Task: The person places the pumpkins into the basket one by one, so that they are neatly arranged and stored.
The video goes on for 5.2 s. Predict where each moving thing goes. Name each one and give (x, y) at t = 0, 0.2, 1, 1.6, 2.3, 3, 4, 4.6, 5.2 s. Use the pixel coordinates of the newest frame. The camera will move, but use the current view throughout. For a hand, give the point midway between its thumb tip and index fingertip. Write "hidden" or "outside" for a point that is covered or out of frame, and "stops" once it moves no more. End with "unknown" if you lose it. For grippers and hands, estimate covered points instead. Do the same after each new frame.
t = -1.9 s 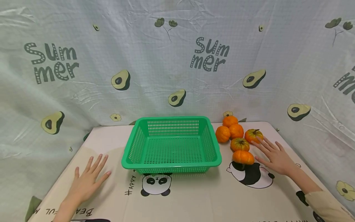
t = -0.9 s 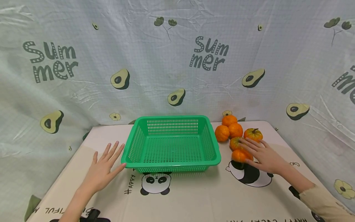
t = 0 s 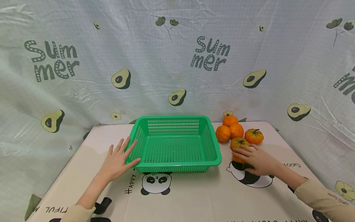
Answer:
small orange pumpkin: (241, 157) (241, 157) (241, 156) (241, 155) (243, 156) (241, 152) (224, 136) (210, 132) (199, 130)
right hand: (236, 162) (238, 164) (235, 160) (237, 159) (237, 156) (234, 152) (217, 135) (203, 131) (193, 131)

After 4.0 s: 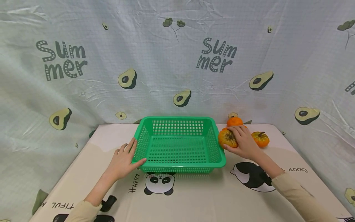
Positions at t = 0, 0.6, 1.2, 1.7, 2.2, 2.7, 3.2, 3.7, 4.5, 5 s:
small orange pumpkin: (229, 138) (215, 133) (203, 131) (201, 132) (199, 135) (196, 138) stops
right hand: (222, 137) (208, 133) (197, 132) (194, 133) (193, 136) (192, 136) (197, 133) (204, 135) (222, 142) (237, 144)

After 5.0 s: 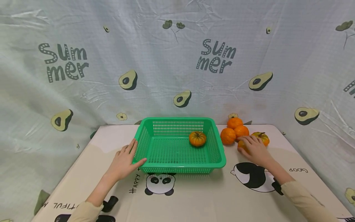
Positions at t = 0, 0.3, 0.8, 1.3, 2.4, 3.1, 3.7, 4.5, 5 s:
small orange-green pumpkin: (246, 146) (246, 146) (247, 147) (247, 147) (246, 147) (247, 145) (246, 145) (236, 144) (227, 143)
right hand: (237, 144) (244, 143) (244, 140) (243, 143) (242, 145) (243, 143) (241, 143) (230, 142) (221, 141)

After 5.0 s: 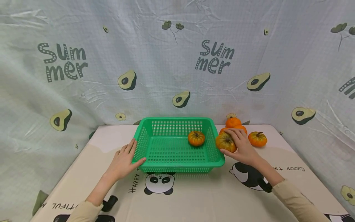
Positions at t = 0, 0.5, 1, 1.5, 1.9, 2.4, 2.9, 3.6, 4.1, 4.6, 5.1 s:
small orange-green pumpkin: (226, 142) (217, 144) (207, 145) (203, 145) (201, 144) (201, 147) (200, 150) stops
right hand: (220, 141) (211, 142) (201, 145) (196, 145) (195, 145) (194, 147) (194, 149) (195, 148) (196, 144) (203, 144) (214, 142)

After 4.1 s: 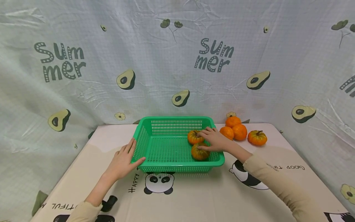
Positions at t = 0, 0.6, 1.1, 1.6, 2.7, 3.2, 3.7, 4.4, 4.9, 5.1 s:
small orange pumpkin: (226, 134) (226, 134) (226, 134) (226, 134) (226, 135) (227, 137) (230, 142) (231, 150) (233, 153) (233, 153)
right hand: (195, 143) (202, 143) (213, 142) (226, 138) (222, 128) (223, 133) (227, 140) (227, 148) stops

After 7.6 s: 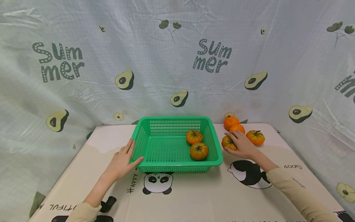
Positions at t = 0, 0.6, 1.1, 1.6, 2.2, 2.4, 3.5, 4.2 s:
small orange pumpkin: (230, 143) (226, 137) (217, 133) (201, 124) (181, 116) (177, 119) (175, 131) (178, 137)
right hand: (223, 141) (219, 135) (209, 131) (193, 123) (175, 114) (171, 116) (168, 132) (170, 136)

